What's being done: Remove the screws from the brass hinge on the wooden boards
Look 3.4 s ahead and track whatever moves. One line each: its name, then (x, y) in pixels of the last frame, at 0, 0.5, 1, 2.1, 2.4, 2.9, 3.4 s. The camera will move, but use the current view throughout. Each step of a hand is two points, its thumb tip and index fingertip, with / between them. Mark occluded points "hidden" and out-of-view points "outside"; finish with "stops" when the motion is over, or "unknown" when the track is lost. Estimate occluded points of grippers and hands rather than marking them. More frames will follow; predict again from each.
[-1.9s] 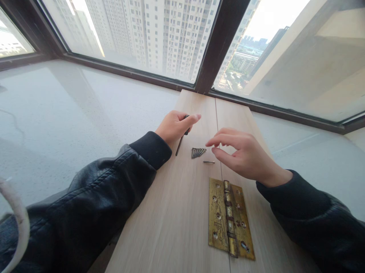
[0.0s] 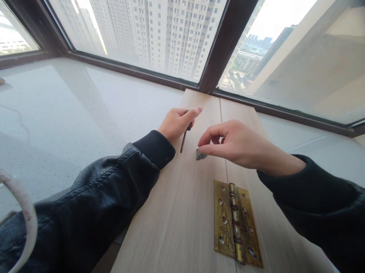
right hand: (201, 148)/(201, 150) (192, 149)/(194, 149) (197, 144)/(193, 148) (194, 147)/(195, 145) (193, 151)/(193, 145) (196, 142)/(198, 140) (195, 138)/(197, 136)

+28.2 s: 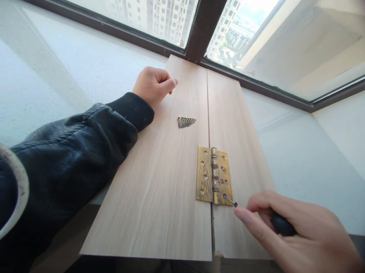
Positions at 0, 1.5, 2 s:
black-handled screwdriver: (281, 224) (262, 219) (261, 224)
right hand: (239, 208)/(250, 220) (241, 200)/(236, 197) (241, 203)/(236, 207)

